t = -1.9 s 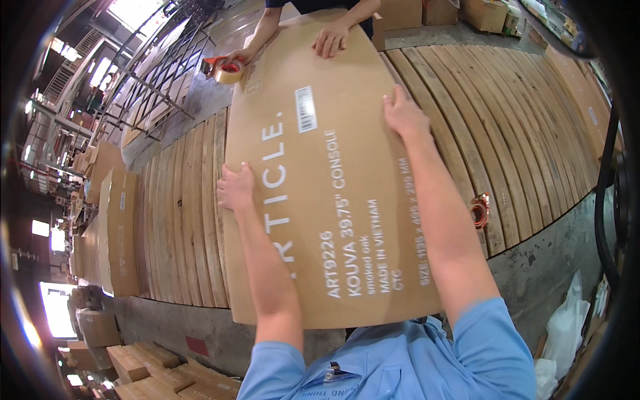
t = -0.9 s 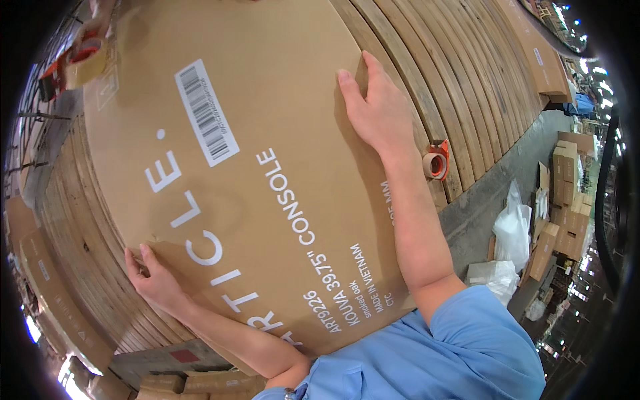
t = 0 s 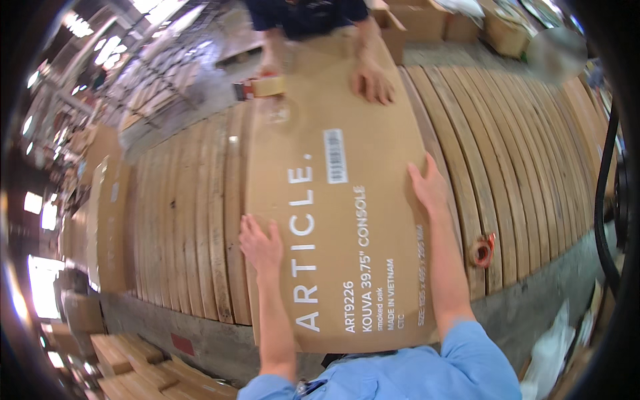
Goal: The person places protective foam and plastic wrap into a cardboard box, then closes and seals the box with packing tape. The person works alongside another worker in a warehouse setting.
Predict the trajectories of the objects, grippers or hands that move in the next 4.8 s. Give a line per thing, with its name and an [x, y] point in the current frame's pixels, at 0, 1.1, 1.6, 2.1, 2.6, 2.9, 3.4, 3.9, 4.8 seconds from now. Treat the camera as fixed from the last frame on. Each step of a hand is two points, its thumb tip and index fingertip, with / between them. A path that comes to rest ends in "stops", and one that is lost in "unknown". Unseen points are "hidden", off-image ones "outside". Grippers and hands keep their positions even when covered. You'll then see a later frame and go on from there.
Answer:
large Article cardboard box: [338, 205] [380, 176] [285, 190] [184, 218] [178, 211] stops
orange tape dispenser: [483, 250] [483, 250] [483, 250] [483, 250] [483, 250] [483, 250] [462, 244] [338, 292] [280, 254]
left hand: [272, 227]/[247, 219] [270, 310]/[271, 298] [245, 343]/[214, 333] [155, 312]/[155, 313] [316, 340]/[321, 330] [302, 314]/[303, 306] [343, 367]/[338, 361] [297, 375]/[295, 370] [73, 295]/[68, 292]
right hand: [414, 167]/[429, 156] [424, 243]/[416, 252] [157, 240]/[156, 252] [163, 319]/[168, 317] [410, 328]/[414, 332] [455, 295]/[457, 295] [464, 242]/[462, 239] [349, 290]/[343, 290] [286, 262]/[281, 251]

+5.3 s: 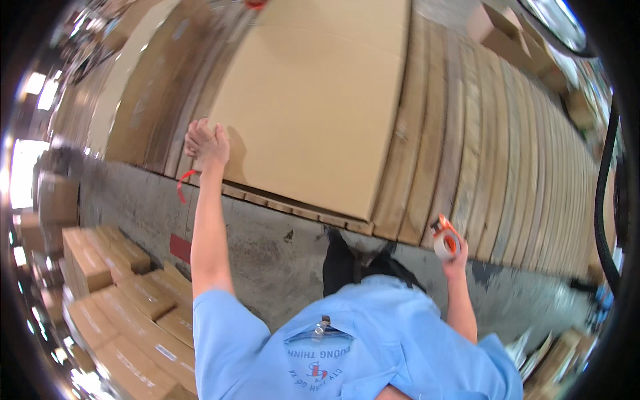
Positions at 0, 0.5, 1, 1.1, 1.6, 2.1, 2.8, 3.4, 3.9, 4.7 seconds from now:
large Article cardboard box: [315, 105] [367, 76] stops
orange tape dispenser: [446, 239] [463, 275] [475, 240] [478, 212] [438, 52] [451, 73] [489, 188] [413, 142] [438, 176] [313, 296]
left hand: [219, 125]/[204, 117] [377, 145]/[370, 127] [403, 118]/[377, 94] [405, 101]/[378, 81] [394, 88]/[378, 75] [387, 87]/[385, 55] [427, 211]/[421, 200] [380, 168]/[364, 161] [369, 163]/[375, 138] [390, 217]/[373, 227]
right hand: [458, 238]/[450, 227] [456, 270]/[455, 263] [462, 244]/[459, 235] [465, 221]/[462, 211] [441, 66]/[436, 51] [444, 82]/[437, 71] [482, 194]/[483, 192] [411, 150]/[405, 141] [427, 183]/[423, 177] [332, 276]/[324, 268]

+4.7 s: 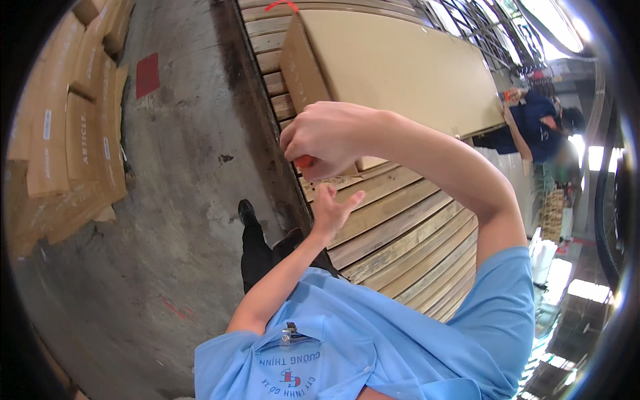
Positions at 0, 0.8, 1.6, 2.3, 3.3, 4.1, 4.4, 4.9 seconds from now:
orange tape dispenser: [304, 160] [382, 141] [385, 97] [386, 64] outside [340, 14] [265, 29] [234, 13]
left hand: [360, 197]/[333, 194] [375, 156]/[360, 118] [354, 122]/[322, 114] [353, 102]/[353, 79] [362, 35]/[375, 23] [282, 14]/[283, 20] [295, 21]/[278, 44] [281, 32]/[276, 43]
right hand: [316, 172]/[315, 160] [397, 139]/[399, 132] [301, 85]/[304, 78] [370, 82]/[370, 81] outside [330, 8]/[339, 13] [262, 26]/[272, 35] [237, 12]/[241, 20]

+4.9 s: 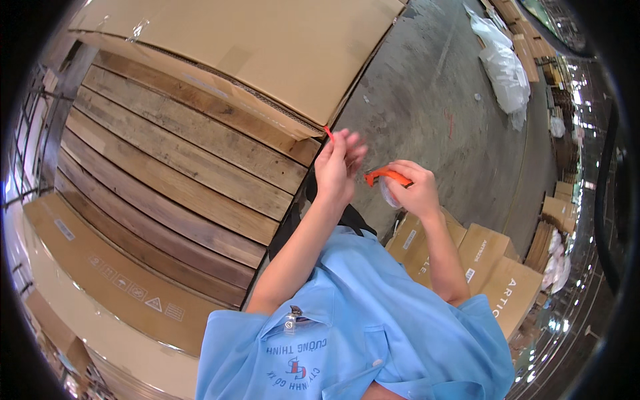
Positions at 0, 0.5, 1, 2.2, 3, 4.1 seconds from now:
orange tape dispenser: [390, 182] [335, 126] [356, 195] [319, 162] [426, 199] [216, 68]
left hand: [340, 136]/[348, 132] [317, 151]/[322, 151] [319, 162]/[318, 158] [276, 149]/[301, 132] [351, 176]/[366, 194] [122, 46]/[123, 45]
right hand: [387, 181]/[388, 168] [330, 138]/[335, 121] [356, 216]/[361, 203] [313, 183]/[315, 173] [436, 223]/[440, 211] [223, 93]/[217, 76]

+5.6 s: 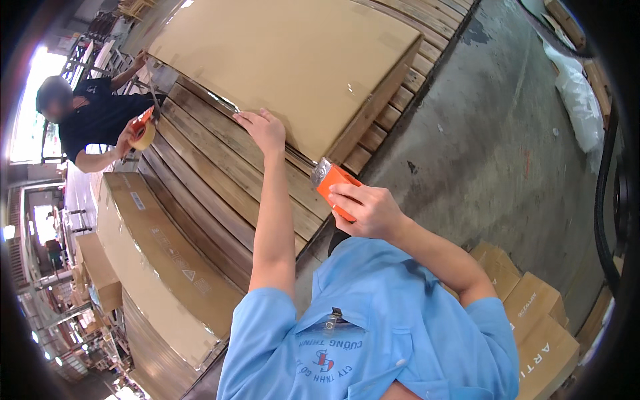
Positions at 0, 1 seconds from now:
orange tape dispenser: [337, 188] [488, 231]
left hand: [263, 116]/[242, 112] [318, 167]/[317, 158]
right hand: [339, 208]/[334, 196] [491, 247]/[488, 245]

